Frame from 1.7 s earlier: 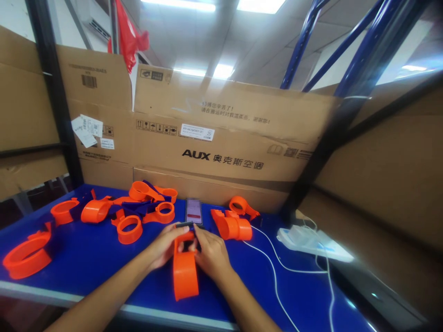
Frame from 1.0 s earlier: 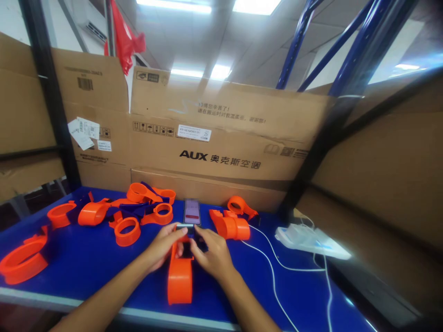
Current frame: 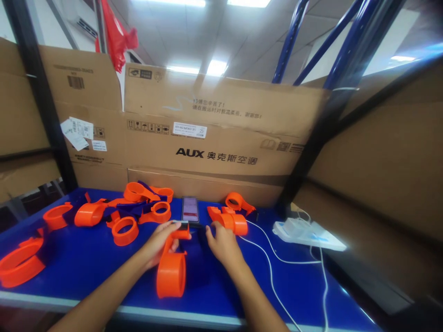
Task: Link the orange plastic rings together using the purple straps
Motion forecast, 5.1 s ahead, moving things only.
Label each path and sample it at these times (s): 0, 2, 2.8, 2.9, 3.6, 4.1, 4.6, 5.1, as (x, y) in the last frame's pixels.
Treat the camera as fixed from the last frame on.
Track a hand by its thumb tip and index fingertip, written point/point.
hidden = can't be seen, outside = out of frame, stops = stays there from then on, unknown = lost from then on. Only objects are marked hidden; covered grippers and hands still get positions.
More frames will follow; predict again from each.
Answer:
orange plastic ring dispenser: (172, 268) hidden (180, 265) (178, 264) (158, 248) (171, 234) (196, 229) (229, 225)
right hand: (208, 227)/(209, 228) (193, 224)/(190, 219) (194, 221)/(194, 222) (196, 220)/(196, 223) (187, 229)/(185, 229) (189, 233)/(185, 220) (197, 234)/(201, 212) (237, 223)/(239, 213)

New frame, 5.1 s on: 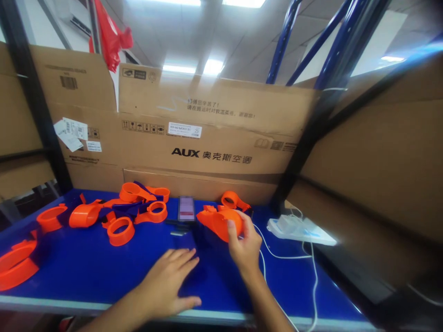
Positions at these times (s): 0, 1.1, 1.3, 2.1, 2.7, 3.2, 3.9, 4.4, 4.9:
orange plastic ring dispenser: (223, 222) (221, 237) (221, 235) (209, 210) stops
orange plastic ring dispenser: (233, 200) (233, 200) (233, 200) (233, 200) (233, 200) (233, 200) (231, 201) (233, 182) (184, 217)
left hand: (195, 296)/(201, 257) (192, 284)/(210, 272) (197, 286)/(212, 273) (188, 280)/(202, 266) (189, 280)/(203, 266) (190, 282)/(202, 266) (192, 281)/(200, 261) (183, 253)/(189, 243) (174, 203)/(184, 209)
right hand: (231, 220)/(233, 210) (223, 249)/(227, 231) (221, 246)/(226, 232) (205, 217)/(212, 211) (207, 212)/(215, 210) (218, 204)/(225, 201) (242, 208)/(242, 207) (247, 186)/(247, 185) (198, 198)/(191, 197)

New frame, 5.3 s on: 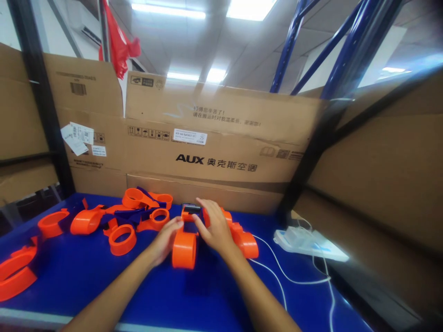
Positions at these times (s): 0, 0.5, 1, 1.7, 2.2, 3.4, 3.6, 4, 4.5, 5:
orange plastic ring dispenser: (185, 246) (179, 251) (183, 256) (187, 257) hidden (186, 263) (184, 268) (181, 271) (184, 260) (185, 264)
small black roller: (192, 209) (185, 213) (187, 216) (188, 216) hidden (190, 218) (187, 223) (185, 225) hidden hidden
right hand: (196, 216)/(194, 204) (194, 224)/(193, 226) (196, 230)/(195, 233) (198, 229)/(199, 237) (193, 229)/(195, 233) (195, 230)/(196, 214) (194, 234)/(194, 217) (193, 235)/(190, 219) stops

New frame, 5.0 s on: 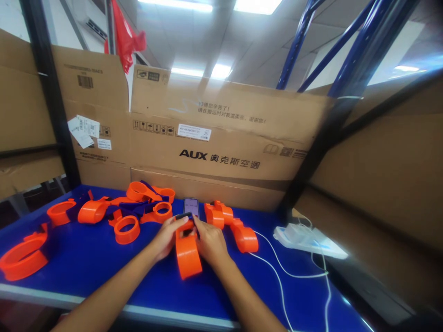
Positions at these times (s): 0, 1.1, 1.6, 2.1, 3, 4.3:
orange plastic ring dispenser: (188, 254) (185, 265) (176, 260) (176, 259) hidden (170, 246)
small black roller: hidden hidden (185, 218) (184, 218) (200, 214) hidden
right hand: (197, 230)/(192, 213) (196, 230)/(194, 221) (211, 217)/(207, 216) (216, 227)/(215, 232) (205, 220)/(202, 212) (186, 225)/(187, 226)

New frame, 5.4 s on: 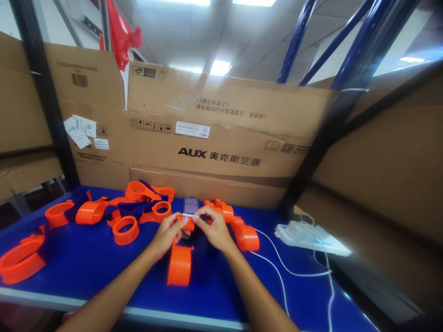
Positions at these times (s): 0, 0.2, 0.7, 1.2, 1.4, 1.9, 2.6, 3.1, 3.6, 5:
orange plastic ring dispenser: (180, 260) (179, 259) (165, 253) (163, 247) (163, 247) (168, 247) (200, 219) (253, 215) (244, 214) (252, 218)
orange plastic ring dispenser: (160, 212) (160, 212) (160, 212) (160, 212) (160, 212) (160, 212) (160, 212) (160, 212) (162, 211) (191, 231)
left hand: (188, 218)/(189, 222) (187, 217)/(186, 222) (169, 207)/(171, 217) (161, 202)/(169, 210) (163, 202)/(170, 210) (167, 203)/(174, 218) (180, 211)/(188, 214) (199, 244)/(200, 245) (170, 217)/(172, 209) (179, 212)/(181, 200)
right hand: (194, 216)/(195, 217) (196, 216)/(197, 218) (202, 212)/(202, 215) (185, 235)/(185, 232) (187, 231)/(186, 232) (190, 221)/(189, 223) (206, 215)/(204, 205) (251, 206)/(258, 208) (247, 203)/(256, 201) (199, 211)/(195, 210)

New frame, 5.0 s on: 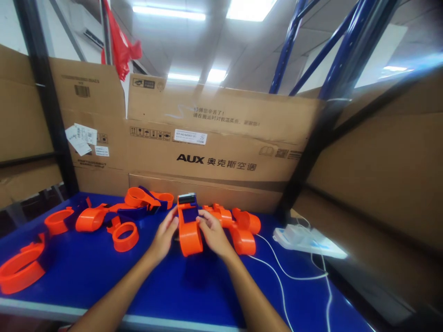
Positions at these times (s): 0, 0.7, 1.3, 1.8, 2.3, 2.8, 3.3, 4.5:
orange plastic ring dispenser: (190, 235) (186, 249) (186, 251) (184, 251) (183, 252) (153, 239) (161, 242) (183, 262)
left hand: (178, 217)/(180, 206) (182, 219)/(185, 212) (184, 221)/(188, 214) (183, 220)/(187, 213) (179, 220)/(184, 212) (151, 205)/(163, 205) (165, 208)/(171, 214) (187, 223)/(189, 223)
right hand: (197, 216)/(193, 216) (193, 221)/(196, 229) (196, 224)/(197, 231) (196, 224)/(197, 232) (195, 222)/(194, 229) (185, 236)/(180, 231) (193, 222)/(190, 218) (194, 232)/(191, 224)

